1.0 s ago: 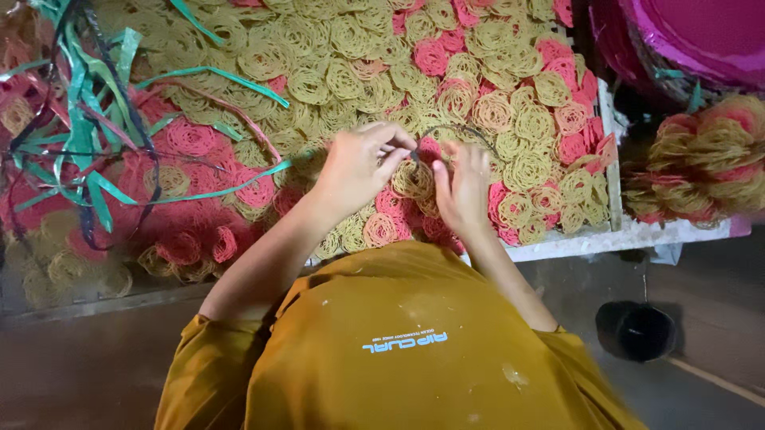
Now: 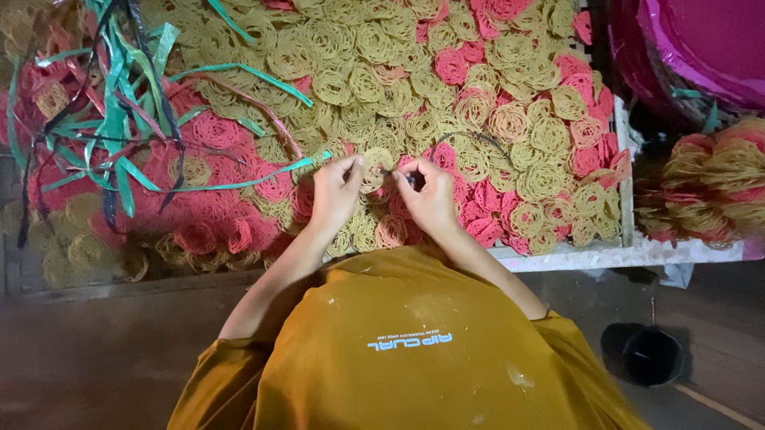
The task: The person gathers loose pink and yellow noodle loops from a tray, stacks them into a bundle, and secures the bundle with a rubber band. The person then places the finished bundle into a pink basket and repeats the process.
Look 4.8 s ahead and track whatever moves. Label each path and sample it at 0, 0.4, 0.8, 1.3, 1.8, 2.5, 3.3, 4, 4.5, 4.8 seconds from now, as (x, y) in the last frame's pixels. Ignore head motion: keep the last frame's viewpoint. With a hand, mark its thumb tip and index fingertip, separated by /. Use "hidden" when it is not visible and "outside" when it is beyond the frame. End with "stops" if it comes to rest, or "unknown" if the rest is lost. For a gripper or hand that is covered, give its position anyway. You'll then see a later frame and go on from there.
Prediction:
bundle of yellow noodle loops: hidden hidden (416, 192) (420, 180) (418, 175) (414, 177) (421, 181) (417, 171) (411, 177) (411, 179)
yellow noodle loop: (374, 168) (390, 173) (413, 173) hidden hidden hidden hidden hidden hidden hidden
yellow noodle loop: hidden hidden hidden hidden hidden (390, 134) (416, 170) hidden hidden hidden
yellow noodle loop: hidden hidden hidden hidden hidden hidden hidden hidden (391, 137) (410, 141)
left hand: (361, 162)/(365, 157) (379, 171)/(389, 161) (396, 161)/(401, 149) (424, 153)/(429, 140) (352, 105)/(387, 75) (376, 136)/(381, 129) (404, 147)/(412, 139) (332, 90)/(341, 65) (384, 141)/(392, 126) (394, 153)/(407, 139)
right hand: (396, 174)/(400, 174) (398, 171)/(404, 168) (434, 173)/(429, 168) (435, 155)/(432, 147) (432, 151)/(430, 153) (412, 146)/(415, 150) (436, 162)/(432, 157) (430, 141)/(429, 141) (408, 144)/(409, 144) (416, 149)/(422, 127)

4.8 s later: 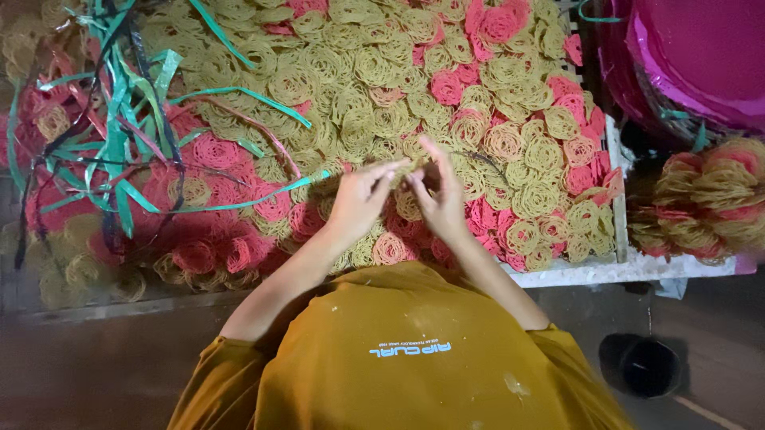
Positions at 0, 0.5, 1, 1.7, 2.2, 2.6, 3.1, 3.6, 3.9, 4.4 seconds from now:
dark plastic tie string: (464, 153) (455, 153) (454, 154) (454, 152) (455, 152) (455, 151) (460, 155) (492, 161) stops
bundle of yellow noodle loops: (408, 204) (414, 208) (409, 198) (407, 201) (402, 203) (404, 206) (418, 214) (471, 235) (477, 232) (472, 225)
yellow noodle loop: (406, 168) (416, 199) hidden hidden hidden hidden hidden hidden hidden hidden
yellow noodle loop: hidden hidden hidden (385, 167) (391, 171) (394, 174) (410, 186) (449, 206) (458, 203) (465, 196)
left hand: (390, 180)/(403, 166) (407, 189)/(416, 183) (395, 148)/(394, 127) (373, 164)/(379, 151) (382, 175)/(388, 161) (382, 176)/(387, 162) (397, 188)/(403, 169) (427, 213)/(436, 189) (447, 212)/(451, 203) (452, 195)/(455, 190)
right hand: (412, 175)/(417, 155) (429, 199)/(424, 187) (433, 178)/(431, 177) (404, 178)/(404, 173) (399, 193)/(402, 182) (401, 187)/(402, 182) (416, 201)/(419, 194) (461, 216)/(464, 211) (468, 209)/(472, 204) (473, 195)/(466, 187)

